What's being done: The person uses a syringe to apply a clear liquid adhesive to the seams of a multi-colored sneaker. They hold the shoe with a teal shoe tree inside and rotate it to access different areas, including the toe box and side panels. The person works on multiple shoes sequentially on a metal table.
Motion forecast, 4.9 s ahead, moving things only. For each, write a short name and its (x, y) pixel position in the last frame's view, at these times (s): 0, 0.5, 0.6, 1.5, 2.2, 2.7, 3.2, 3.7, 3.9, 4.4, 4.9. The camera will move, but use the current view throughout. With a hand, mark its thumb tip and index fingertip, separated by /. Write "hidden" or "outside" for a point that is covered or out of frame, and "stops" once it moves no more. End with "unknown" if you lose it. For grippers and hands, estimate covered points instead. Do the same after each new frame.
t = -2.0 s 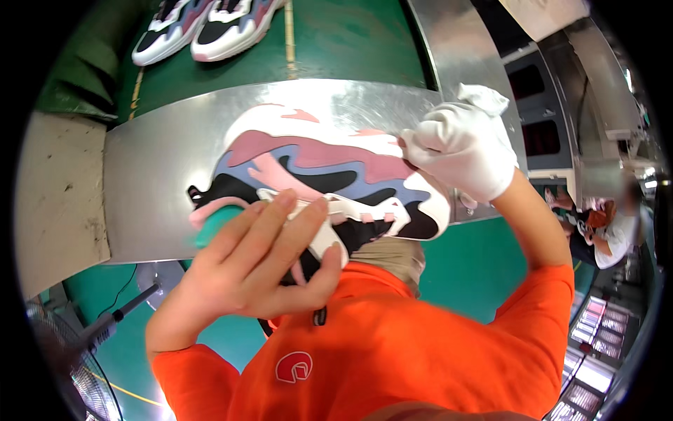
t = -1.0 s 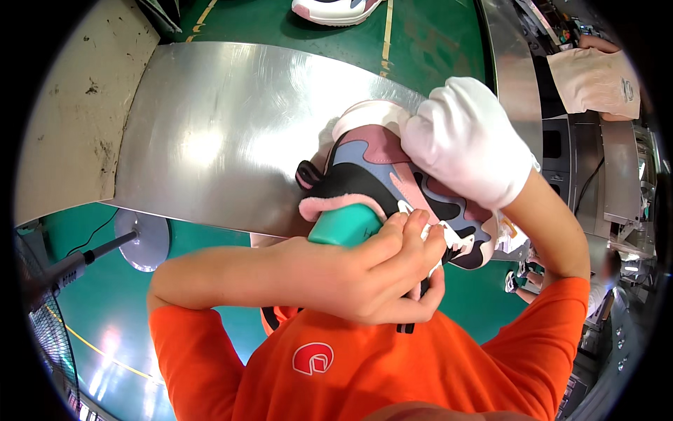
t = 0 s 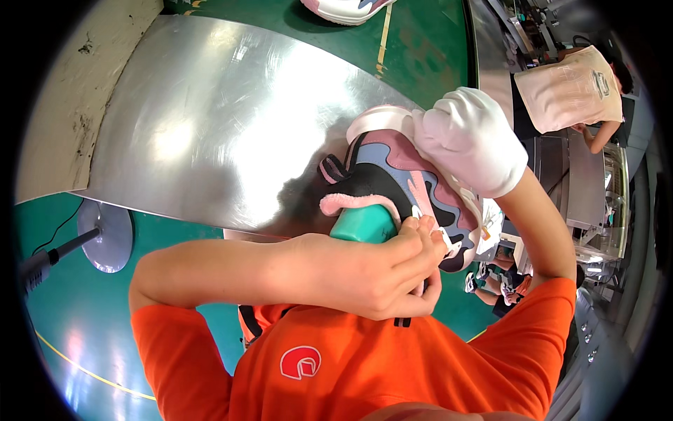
multi-colored sneaker with teal shoe tree: (397, 187) (405, 188) (404, 188) (410, 185) (413, 182) (412, 189) stops
left hand: (401, 267)/(423, 263) (403, 266)/(428, 263) (404, 266)/(430, 262) (406, 255)/(433, 258) (410, 252)/(431, 260) (402, 255)/(424, 266) (396, 258)/(412, 270) (398, 255)/(419, 268) (403, 252)/(424, 265) (404, 259)/(428, 266) (403, 259)/(428, 262)
right hand: (431, 137)/(433, 129) (449, 138)/(463, 140) (442, 140)/(455, 140) (445, 139)/(465, 150) (441, 142)/(454, 145) (443, 157)/(448, 155) (438, 167)/(448, 168) (444, 181)/(455, 179) (448, 153)/(457, 154) (430, 153)/(441, 149) (416, 112)/(429, 115)

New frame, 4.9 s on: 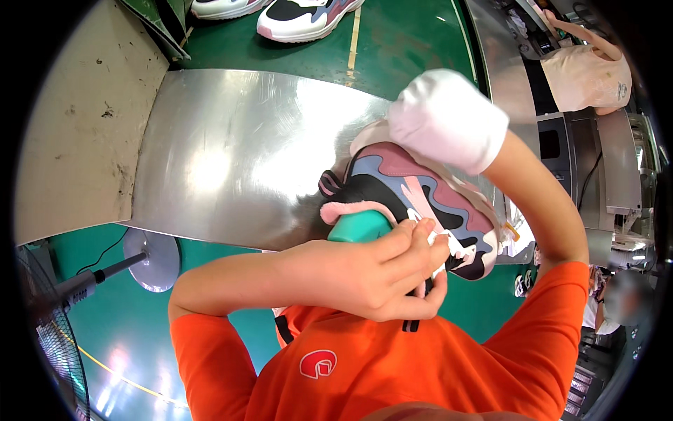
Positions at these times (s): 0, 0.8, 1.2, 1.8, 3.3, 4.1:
multi-colored sneaker with teal shoe tree: (408, 202) (430, 202) (408, 127) (442, 169) (467, 184) (464, 186)
left hand: (407, 268)/(431, 269) (403, 257)/(425, 268) (398, 115)/(397, 53) (479, 120)/(440, 72) (460, 234)/(522, 156) (445, 209)/(505, 145)
right hand: (410, 120)/(422, 121) (502, 168)/(526, 190) (493, 237)/(507, 208) (420, 250)/(461, 194) (448, 234)/(452, 207) (455, 219)/(458, 204)

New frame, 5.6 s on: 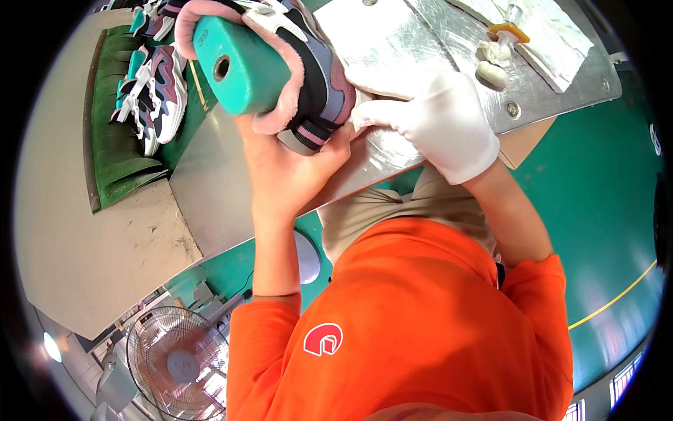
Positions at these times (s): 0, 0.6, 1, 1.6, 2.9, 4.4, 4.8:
multi-colored sneaker with teal shoe tree: (279, 68) (266, 91) (271, 93) (310, 73) (370, 28) (345, 167) (368, 141)
syringe with teal tip: (506, 36) (506, 36) (506, 36) (506, 36) (506, 36) (569, 68) (580, 151)
left hand: (344, 124)/(281, 68) (343, 141)/(309, 117) (319, 146)/(284, 116) (349, 170)/(299, 113) outside (340, 246)/(359, 254) (339, 193)/(385, 200)
right hand: (387, 139)/(363, 117) (364, 137)/(341, 117) (358, 134)/(345, 104) (423, 95)/(427, 68) (490, 64)/(514, 33) (540, 113)/(564, 51) (610, 225)/(574, 119)

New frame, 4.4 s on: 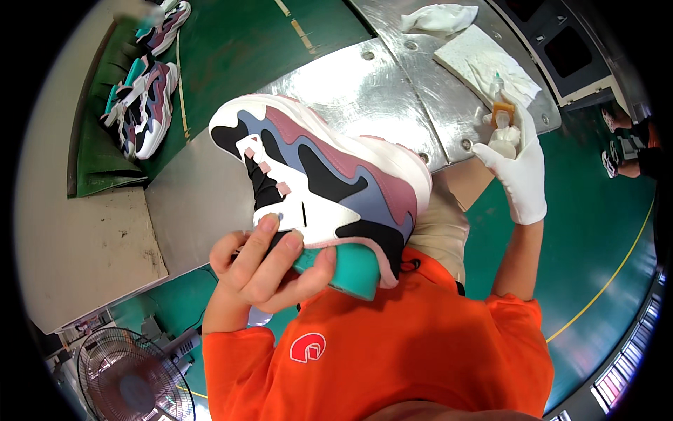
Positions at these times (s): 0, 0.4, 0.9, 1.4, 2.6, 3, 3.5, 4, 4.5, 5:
multi-colored sneaker with teal shoe tree: (321, 187) (344, 165) (347, 162) (362, 159) (314, 136) (317, 88) (282, 81) (266, 186) (284, 173) (285, 162)
syringe with teal tip: (503, 112) (507, 173) (480, 189) (480, 196) (458, 174) (455, 108) (451, 97) (492, 92) (496, 76) (382, 74)
left hand: (315, 248)/(332, 254) (321, 200)/(357, 204) (323, 198)/(353, 198) (357, 197)/(357, 189) (294, 83)/(264, 55) (243, 63)/(303, 55) (222, 75)/(260, 47) (258, 244)/(261, 235) (277, 239)/(277, 234) (256, 208)/(276, 207)
right hand: (475, 148)/(499, 99) (535, 214)/(503, 149) (536, 236)/(489, 171) (538, 269)/(485, 190) (444, 243)/(472, 158) (426, 153)/(461, 100) (435, 131)/(461, 81) (470, 124)/(475, 72) (468, 94)/(472, 67) (314, 8)/(300, 44)

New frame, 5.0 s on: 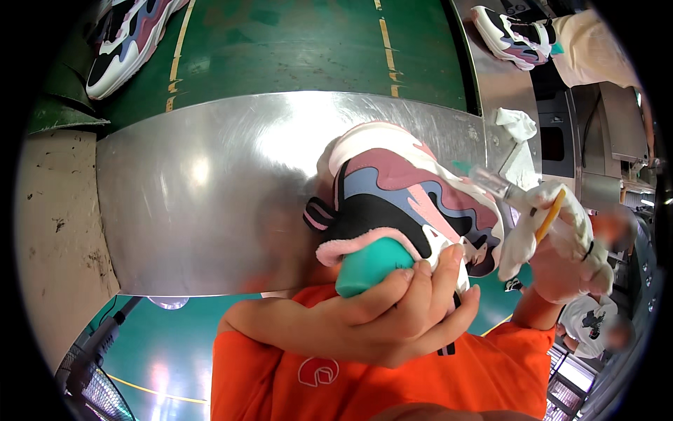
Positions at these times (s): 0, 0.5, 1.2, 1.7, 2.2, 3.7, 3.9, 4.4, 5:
multi-colored sneaker with teal shoe tree: (402, 210) (397, 208) (396, 214) (393, 214) (396, 211) (415, 212) (419, 223) (427, 217) (413, 212)
syringe with teal tip: (526, 202) (494, 180) (499, 192) (503, 197) (509, 200) (556, 162) (541, 201) (533, 211) (529, 213)
left hand: (413, 276)/(456, 287) (427, 277)/(463, 279) (444, 298)/(459, 275) (436, 296)/(456, 276) (423, 266)/(458, 272) (443, 286)/(460, 286) (424, 292)/(449, 298) (420, 279)/(450, 289) (446, 286)/(464, 289)
right hand: (593, 243)/(544, 183) (595, 257)/(552, 196) (593, 283)/(571, 235) (586, 291)/(573, 251) (583, 293)/(577, 260) (535, 233)/(546, 139) (526, 222)/(541, 184) (538, 227)/(527, 202) (556, 254)/(529, 218)

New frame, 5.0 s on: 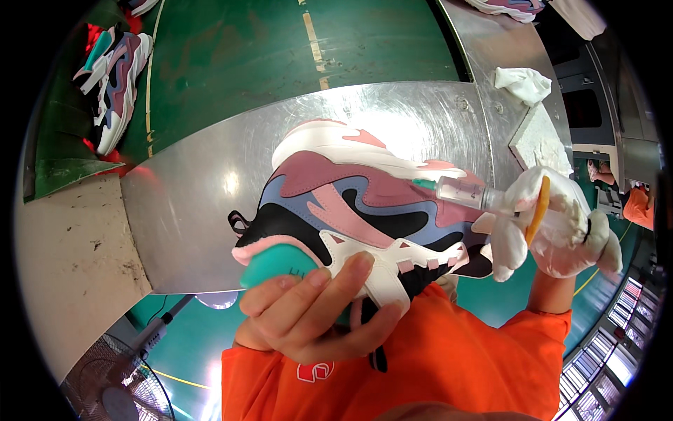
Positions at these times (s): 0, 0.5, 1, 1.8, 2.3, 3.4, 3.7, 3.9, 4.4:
multi-colored sneaker with teal shoe tree: (357, 213) (371, 219) (376, 219) (397, 222) (417, 227) (186, 215) (142, 233) (132, 222) (132, 222)
syringe with teal tip: (510, 203) (515, 203) (524, 206) (535, 213) (584, 196) (541, 158) (532, 171) (538, 184) (532, 177)
multi-colored sneaker with teal shoe tree: (507, 8) (507, 8) (507, 8) (507, 8) (507, 8) (507, 8) (507, 8) (507, 8) outside
left hand: (385, 300)/(402, 307) (392, 307)/(400, 310) (397, 302)/(397, 305) (371, 294)/(391, 288) (337, 270)/(370, 268) (189, 203)/(146, 189) (146, 241)/(115, 214) (252, 58)/(229, 18) outside
right hand: (554, 267)/(514, 210) (589, 272)/(543, 203) (598, 286)/(550, 204) (603, 274)/(548, 180) (562, 230)/(584, 173) (514, 160)/(549, 148) (505, 186)/(539, 163) (505, 207)/(538, 174) (495, 199)/(539, 166)

